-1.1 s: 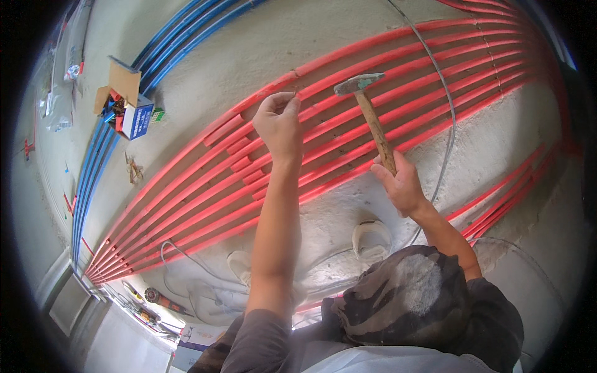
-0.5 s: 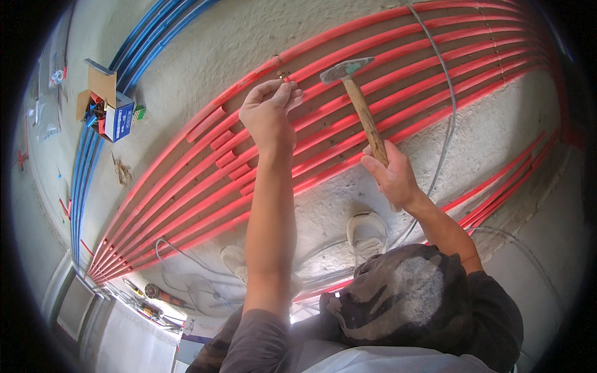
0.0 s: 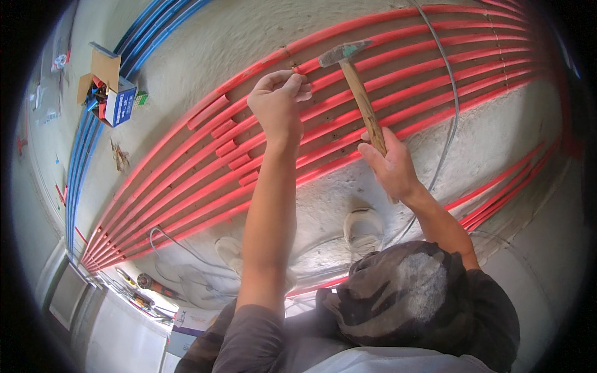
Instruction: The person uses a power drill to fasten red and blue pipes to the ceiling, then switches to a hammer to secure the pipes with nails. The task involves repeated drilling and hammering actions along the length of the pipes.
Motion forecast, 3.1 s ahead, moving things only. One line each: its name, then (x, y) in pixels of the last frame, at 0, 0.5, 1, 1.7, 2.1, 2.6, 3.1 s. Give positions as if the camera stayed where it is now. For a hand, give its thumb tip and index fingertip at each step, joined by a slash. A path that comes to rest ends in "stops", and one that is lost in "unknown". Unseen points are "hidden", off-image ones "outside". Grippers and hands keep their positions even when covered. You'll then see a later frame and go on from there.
wooden-handled hammer: (361, 97) (339, 78) (353, 67) (356, 83) (350, 93) (343, 86) (346, 82)
left hand: (296, 73)/(296, 71) (299, 71)/(300, 70) (302, 70)/(303, 70) (297, 74)/(293, 56) (297, 75)/(289, 61) (301, 74)/(295, 61) (291, 73)/(289, 60)
right hand: (362, 147)/(368, 141) (354, 130)/(360, 113) (361, 130)/(368, 107) (361, 137)/(367, 126) (357, 144)/(364, 138) (353, 139)/(364, 133) (360, 138)/(368, 123)

